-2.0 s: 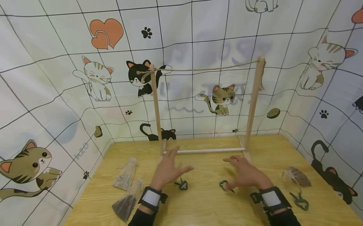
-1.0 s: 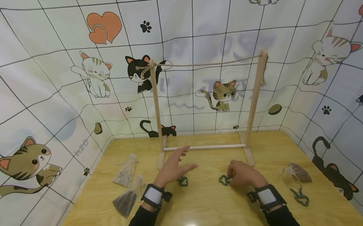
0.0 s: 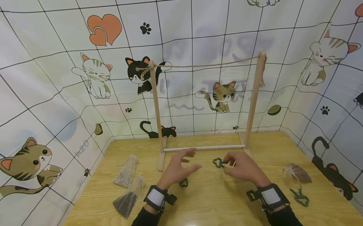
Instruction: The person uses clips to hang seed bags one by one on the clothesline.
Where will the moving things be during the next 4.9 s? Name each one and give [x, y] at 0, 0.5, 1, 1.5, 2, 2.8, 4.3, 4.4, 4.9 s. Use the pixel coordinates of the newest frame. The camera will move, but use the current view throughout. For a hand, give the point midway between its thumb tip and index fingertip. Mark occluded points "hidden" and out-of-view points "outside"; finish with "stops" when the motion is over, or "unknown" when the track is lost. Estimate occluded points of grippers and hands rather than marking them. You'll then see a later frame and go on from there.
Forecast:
green plastic clip: [219, 163] [211, 163] [209, 166] [207, 163] [205, 155] [206, 156] [231, 143] [232, 143] [236, 141]
left hand: [201, 157] [209, 163] [213, 168] [211, 165] [206, 158] [208, 160] [139, 142] [135, 144] [130, 162]
right hand: [227, 167] [220, 166] [217, 169] [213, 162] [214, 154] [214, 155] [242, 141] [243, 140] [247, 138]

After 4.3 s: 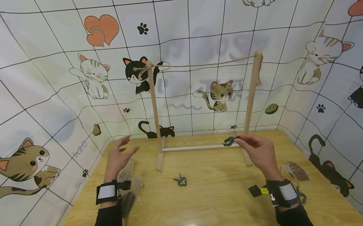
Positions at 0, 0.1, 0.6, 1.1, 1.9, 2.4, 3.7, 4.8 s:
green plastic clip: [229, 141] [230, 141] [234, 139] [234, 139] [234, 139] [235, 139] [227, 138] [210, 106]
mesh bag of pale seeds: [127, 172] [127, 172] [127, 172] [125, 173] [125, 173] [129, 163] [160, 143] [169, 116]
left hand: [137, 141] [133, 144] [128, 163] [127, 171] [127, 171] [130, 162] [159, 141] [169, 114]
right hand: [240, 139] [241, 139] [244, 137] [245, 137] [245, 137] [246, 137] [237, 135] [220, 102]

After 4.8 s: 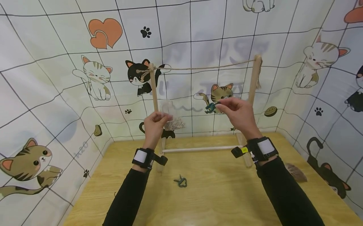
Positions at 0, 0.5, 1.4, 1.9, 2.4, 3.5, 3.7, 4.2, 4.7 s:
green plastic clip: [211, 108] [201, 93] [184, 65] [176, 67] [173, 72] [173, 78] [173, 80] [174, 83] [173, 84]
mesh bag of pale seeds: [172, 117] [173, 107] [174, 94] [175, 90] [177, 89] [177, 97] [177, 99] stops
left hand: [171, 116] [171, 106] [173, 92] [174, 87] [174, 86] [176, 91] [176, 94] [175, 94] [170, 95]
right hand: [220, 104] [211, 88] [191, 60] [181, 60] [177, 65] [175, 75] [175, 78] [177, 80] [190, 82]

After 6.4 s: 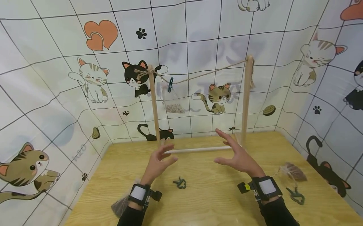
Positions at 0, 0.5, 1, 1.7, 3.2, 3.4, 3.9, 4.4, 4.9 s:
green plastic clip: [180, 183] [180, 183] [180, 183] [182, 184] [193, 158] [193, 159] [194, 157] stops
left hand: [177, 152] [181, 165] [184, 180] [184, 186] [195, 159] [196, 159] [196, 158] [193, 152] [195, 155]
right hand: [219, 145] [213, 150] [210, 152] [208, 154] [199, 157] [198, 159] [199, 158] stops

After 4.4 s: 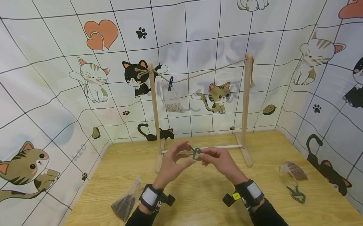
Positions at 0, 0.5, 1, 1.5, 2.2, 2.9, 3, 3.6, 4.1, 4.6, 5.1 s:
green plastic clip: [196, 153] [196, 155] [196, 156] [194, 156] [185, 151] [177, 146] [177, 146] [174, 144] stops
left hand: [193, 151] [195, 153] [194, 154] [194, 155] [185, 149] [176, 145] [175, 144] [172, 142] stops
right hand: [202, 154] [202, 156] [201, 158] [200, 158] [207, 153] [234, 146] [242, 145] [279, 144] [295, 161] [294, 169] [292, 168]

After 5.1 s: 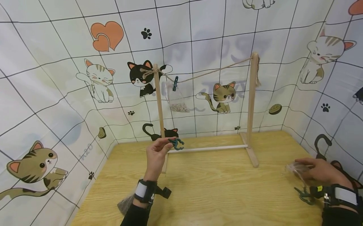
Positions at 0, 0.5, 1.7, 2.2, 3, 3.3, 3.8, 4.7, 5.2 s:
green plastic clip: [178, 144] [178, 144] [177, 144] [176, 144] [179, 124] [186, 110] [194, 84] [198, 77] [199, 74]
mesh bag of brown seeds: [299, 169] [295, 163] [275, 153] [257, 150] [232, 132] [222, 122] [215, 105] [204, 96] [205, 94]
left hand: [175, 142] [175, 142] [173, 142] [173, 141] [176, 122] [181, 106] [190, 80] [198, 69] [199, 66]
right hand: [300, 168] [300, 163] [275, 157] [259, 152] [233, 135] [224, 125] [217, 112] [207, 99] [205, 98]

